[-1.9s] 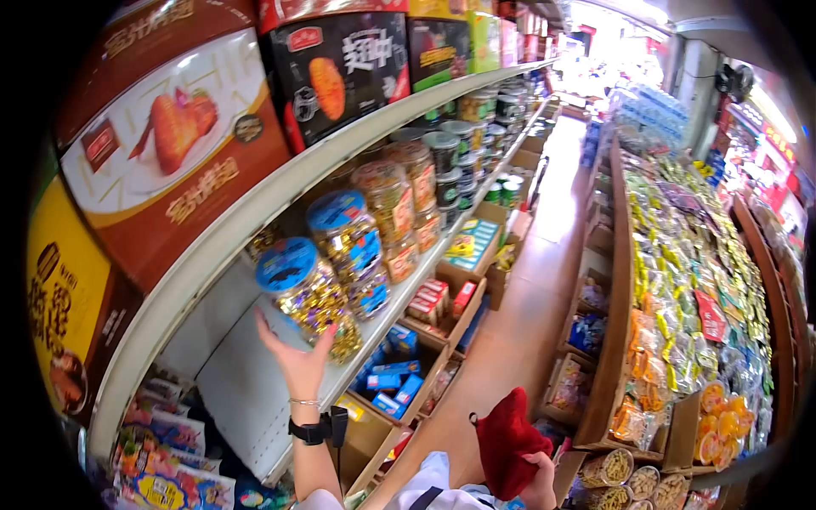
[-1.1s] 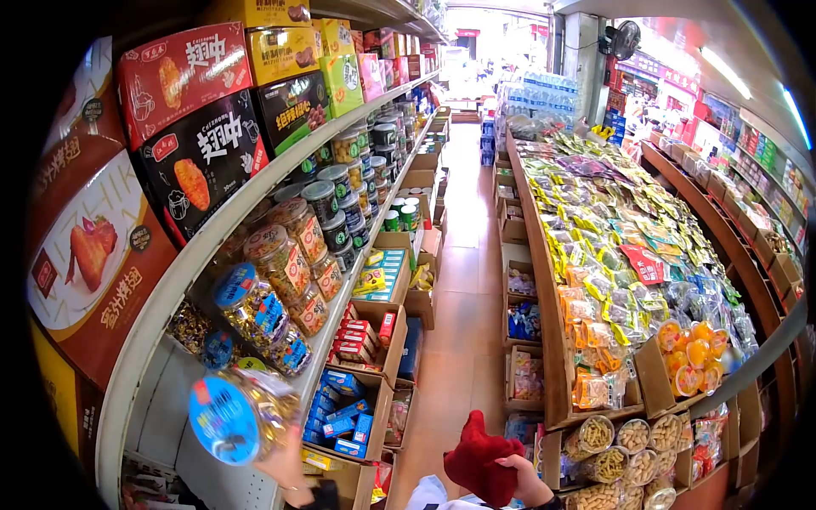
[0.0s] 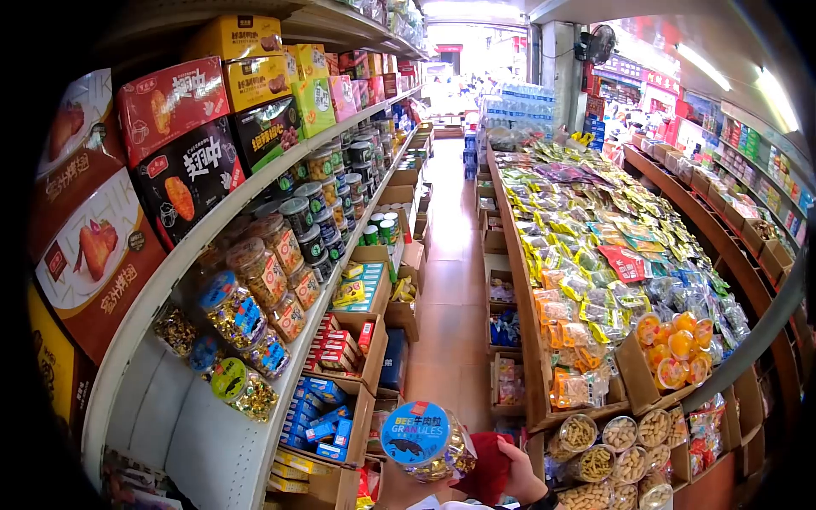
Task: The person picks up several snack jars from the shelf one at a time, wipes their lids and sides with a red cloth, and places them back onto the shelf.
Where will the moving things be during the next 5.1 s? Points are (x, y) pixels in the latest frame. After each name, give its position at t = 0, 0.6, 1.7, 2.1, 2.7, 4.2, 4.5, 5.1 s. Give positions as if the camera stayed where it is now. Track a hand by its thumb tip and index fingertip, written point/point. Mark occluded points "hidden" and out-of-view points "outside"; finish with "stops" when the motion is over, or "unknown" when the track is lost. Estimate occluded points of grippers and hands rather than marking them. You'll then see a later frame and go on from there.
clear beef granules jar with blue lid: (428, 442) (406, 439) (430, 446) (442, 451) (430, 450) (428, 450) (435, 452) (425, 442)
left hand: (454, 478)/(427, 442) (443, 474)/(404, 430) (455, 492)/(423, 443) (464, 490)/(434, 445) (456, 492)/(428, 448) (449, 490)/(413, 440) (457, 487)/(417, 440) (444, 477)/(392, 430)
right hand: (499, 439)/(474, 439) (486, 440)/(460, 446) (507, 433)/(479, 438) (492, 436)/(461, 442) stops

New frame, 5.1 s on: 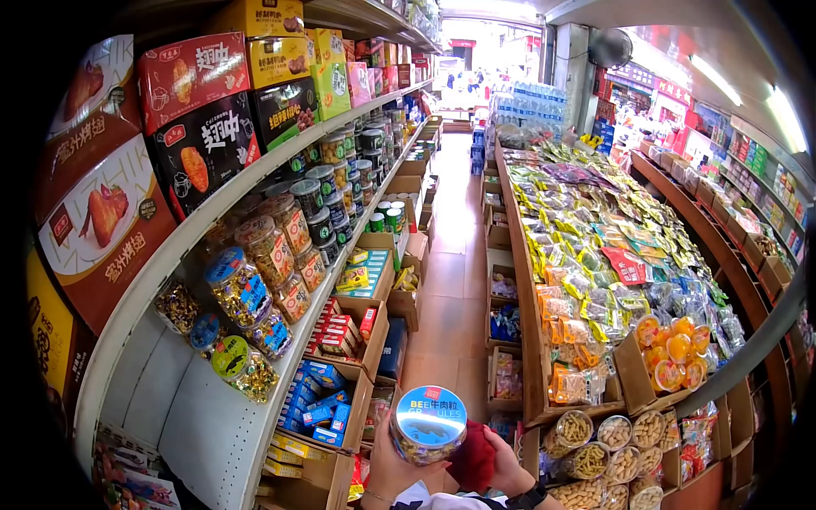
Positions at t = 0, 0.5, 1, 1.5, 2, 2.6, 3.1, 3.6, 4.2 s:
clear beef granules jar with blue lid: (428, 427) (454, 433) (432, 415) (430, 415) (442, 410) (450, 428) (463, 446) (449, 420) (453, 429)
red cloth: (474, 458) (500, 446) (489, 448) (484, 453) (471, 452) (495, 424) (503, 444) (491, 439) (496, 434)
left hand: (446, 464)/(396, 414) (468, 479)/(426, 417) (451, 454)/(430, 414) (449, 456)/(421, 412) (455, 446)/(401, 400) (459, 467)/(414, 412) (459, 485)/(436, 426) (447, 448)/(410, 408) (463, 466)/(415, 415)
right hand: (484, 429)/(458, 430) (493, 413)/(469, 413) (499, 416)/(473, 419) (484, 420)/(452, 424) (487, 424)/(464, 424) (510, 409)/(482, 397) (510, 408)/(470, 409) (498, 427)/(477, 417) (502, 417)/(474, 409)

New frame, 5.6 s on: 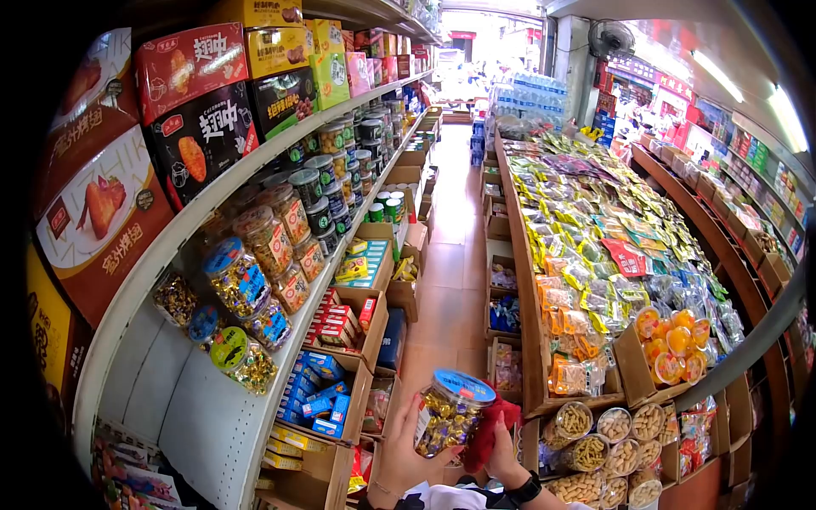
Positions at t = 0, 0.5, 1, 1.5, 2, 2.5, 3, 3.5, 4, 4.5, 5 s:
clear beef granules jar with blue lid: (451, 416) (465, 429) (471, 433) (448, 413) (438, 413) (474, 443) (466, 424) (454, 422) (484, 439) stops
red cloth: (492, 427) (509, 440) (506, 452) (496, 442) (478, 435) (503, 413) (514, 421) (495, 431) (515, 457) (538, 420) (529, 424)
left hand: (460, 450)/(414, 394) (451, 452)/(428, 403) (467, 471)/(443, 402) (470, 457)/(417, 397) (458, 448)/(402, 397) (480, 474)/(450, 418) (443, 445)/(433, 414) (468, 460)/(421, 400) (476, 479)/(456, 406) (488, 476)/(470, 404) (489, 470)/(473, 406)
right hand: (498, 416)/(477, 403) (504, 410)/(467, 404) (492, 416)/(465, 417) (489, 439)/(471, 411) (488, 415)/(463, 416) (512, 396)/(487, 401) (520, 392)/(488, 386) (503, 408)/(475, 406) (510, 414)/(484, 415) (552, 406)/(533, 401) (533, 429)/(522, 435)

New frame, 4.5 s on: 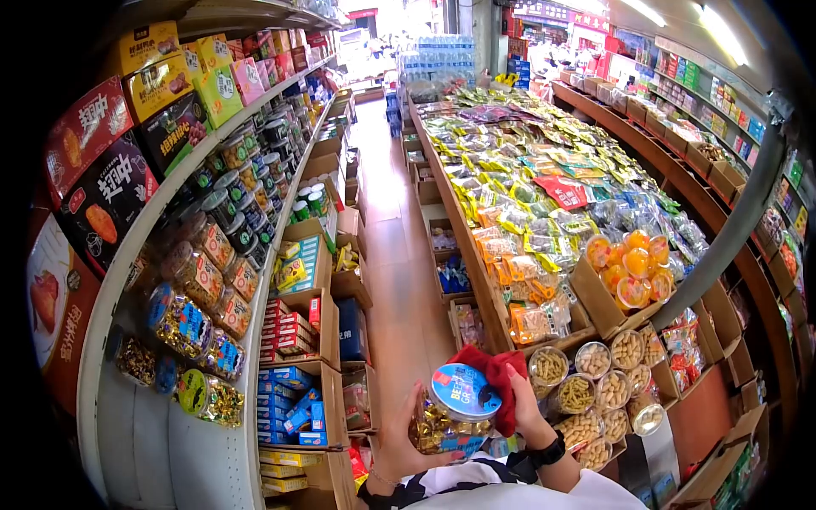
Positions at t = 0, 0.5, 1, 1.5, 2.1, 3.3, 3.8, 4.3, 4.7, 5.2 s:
clear beef granules jar with blue lid: (454, 412) (450, 413) (458, 415) (443, 404) (438, 398) (442, 412) (458, 407) (444, 376) (436, 380) (457, 397)
red cloth: (498, 382) (487, 390) (494, 393) (495, 394) (480, 383) (482, 391) (506, 404) (490, 397) (487, 394) (503, 421)
left hand: (460, 454)/(419, 384) (462, 446)/(422, 386) (469, 449)/(432, 388) (455, 439)/(414, 379) (453, 429)/(411, 372) (446, 451)/(420, 383) (454, 447)/(424, 374) (456, 423)/(402, 358) (457, 426)/(399, 364) (459, 449)/(419, 372)
right hand: (509, 365)/(487, 364) (491, 396)/(484, 403) (496, 394)/(490, 397) (502, 391)/(495, 400) (491, 399)/(476, 389) (488, 384)/(474, 376) (504, 377)/(477, 377) (500, 385)/(479, 370) (484, 393)/(476, 377) (491, 392)/(472, 381)

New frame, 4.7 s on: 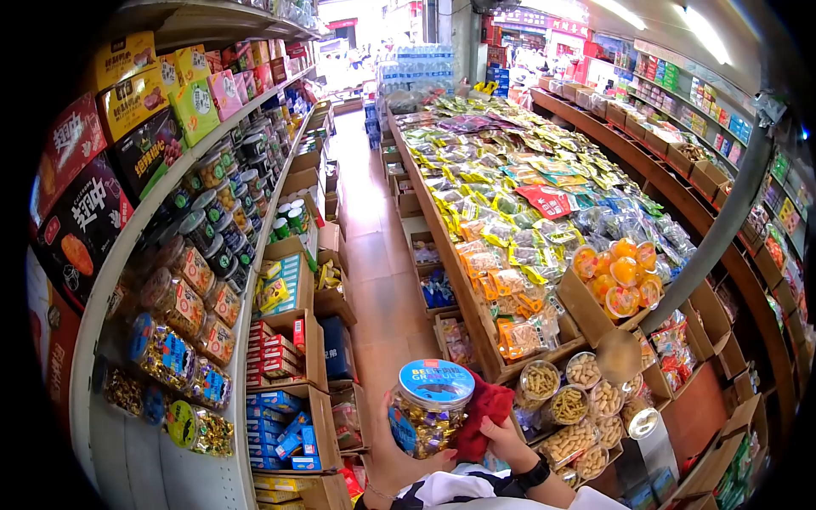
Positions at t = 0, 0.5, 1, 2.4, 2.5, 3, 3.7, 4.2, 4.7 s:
clear beef granules jar with blue lid: (430, 409) (453, 426) (458, 424) (481, 445) (477, 432) (444, 421) (447, 437) (444, 432) (431, 427)
red cloth: (482, 417) (499, 442) (503, 436) (459, 408) (464, 411) (492, 427) (499, 452) (498, 420) (487, 429)
left hand: (455, 454)/(390, 395) (459, 477)/(412, 402) (457, 466)/(409, 399) (478, 492)/(449, 414) (477, 475)/(436, 405) (467, 467)/(407, 402) (452, 488)/(411, 423) (457, 480)/(413, 417) (448, 466)/(401, 408)
right hand: (479, 418)/(470, 401) (485, 414)/(466, 404) (499, 410)/(479, 397) (501, 425)/(480, 412) (494, 427)/(470, 418) (487, 413)/(473, 403) (482, 421)/(457, 413) (502, 402)/(483, 397) (488, 412)/(473, 403)

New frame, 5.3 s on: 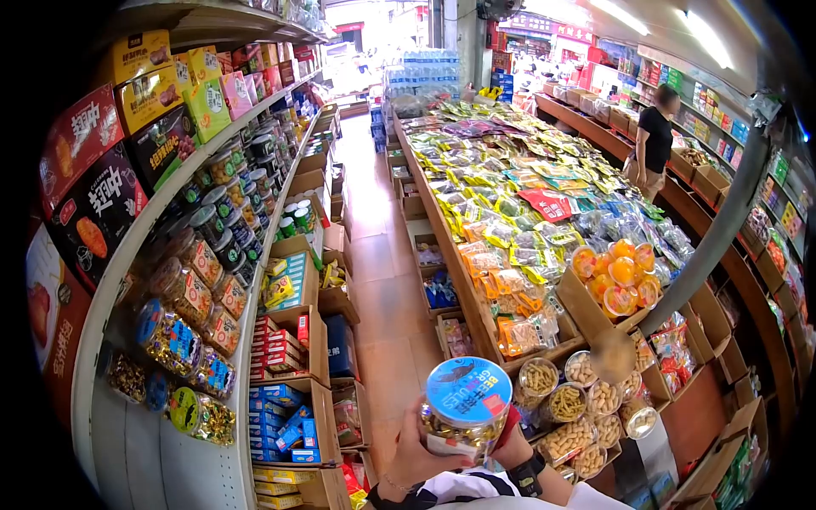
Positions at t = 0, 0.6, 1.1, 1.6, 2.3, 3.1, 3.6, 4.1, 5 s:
clear beef granules jar with blue lid: (464, 411) (444, 404) (450, 407) (454, 404) (489, 400) (488, 422) (486, 404) (512, 426) (540, 401)
red cloth: (507, 425) (486, 432) (498, 431) (507, 418) (506, 439) (537, 416) (535, 411) (555, 399) (581, 423)
left hand: (474, 463)/(426, 392) (464, 445)/(420, 390) (474, 449)/(426, 390) (468, 442)/(426, 384) (466, 435)/(451, 381) (479, 459)/(465, 402) (505, 450)/(452, 381) (514, 465)/(487, 394) (550, 448)/(515, 387)
right hand: (478, 429)/(473, 401) (494, 402)/(473, 393) (468, 444)/(477, 401) (516, 395)/(491, 396) (518, 402)/(495, 394) (541, 387)/(511, 383) (538, 396)/(519, 375) (569, 374)/(526, 364) (552, 448)/(571, 397)

